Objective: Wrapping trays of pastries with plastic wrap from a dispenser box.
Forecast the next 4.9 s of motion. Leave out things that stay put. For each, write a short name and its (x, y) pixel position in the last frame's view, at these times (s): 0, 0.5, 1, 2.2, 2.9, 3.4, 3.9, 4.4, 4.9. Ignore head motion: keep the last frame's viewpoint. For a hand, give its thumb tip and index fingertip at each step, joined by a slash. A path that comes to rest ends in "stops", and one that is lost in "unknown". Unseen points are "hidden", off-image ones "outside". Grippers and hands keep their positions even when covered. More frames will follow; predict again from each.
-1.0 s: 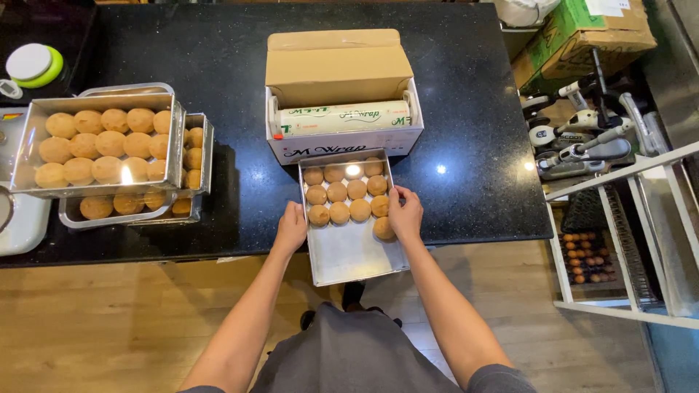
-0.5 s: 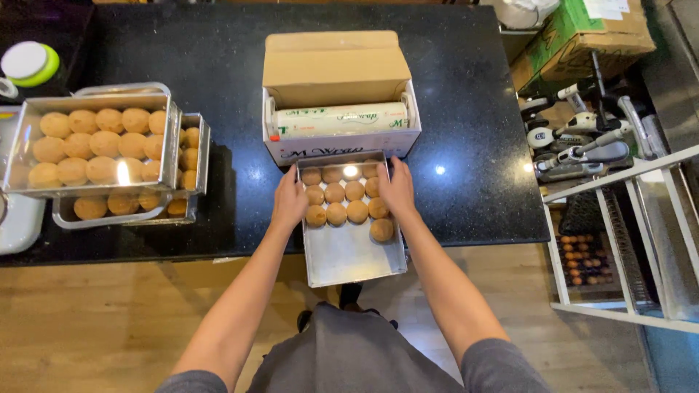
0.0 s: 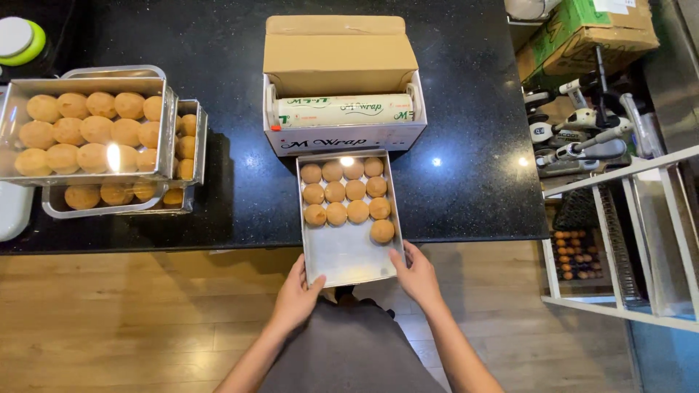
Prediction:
metal tray partly filled with round pastries: (349, 217) (327, 289) outside outside outside stops
white plastic wrap dispenser box: (344, 103) (344, 103) (344, 103) (330, 157) (365, 181) (229, 296) outside outside outside
left hand: (323, 276)/(309, 253) (297, 275)/(305, 284) (92, 368)/(144, 346) outside (212, 233)/(228, 226) (97, 363)/(121, 352) outside outside outside
right hand: (392, 253)/(405, 242) (405, 257)/(401, 255) (295, 307)/(295, 278) (464, 55)/(423, 89) (454, 154)/(439, 151) (315, 218)/(315, 215) outside outside outside

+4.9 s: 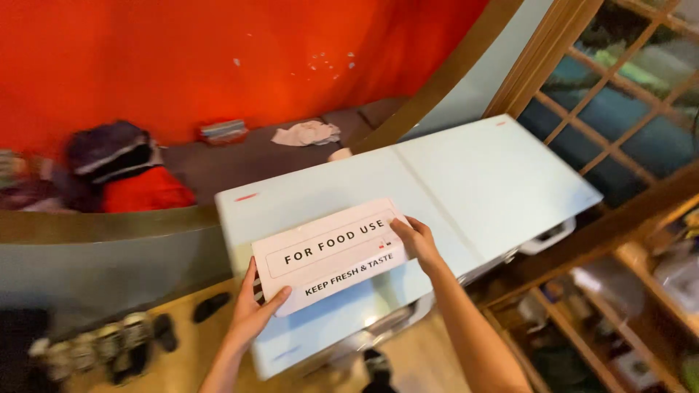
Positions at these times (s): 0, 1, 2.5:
white plastic wrap dispenser box: (332, 254) (504, 89) hidden
left hand: (284, 290)/(254, 258) (363, 212)/(360, 211) outside
right hand: (393, 225)/(393, 224) (397, 174)/(399, 185) outside

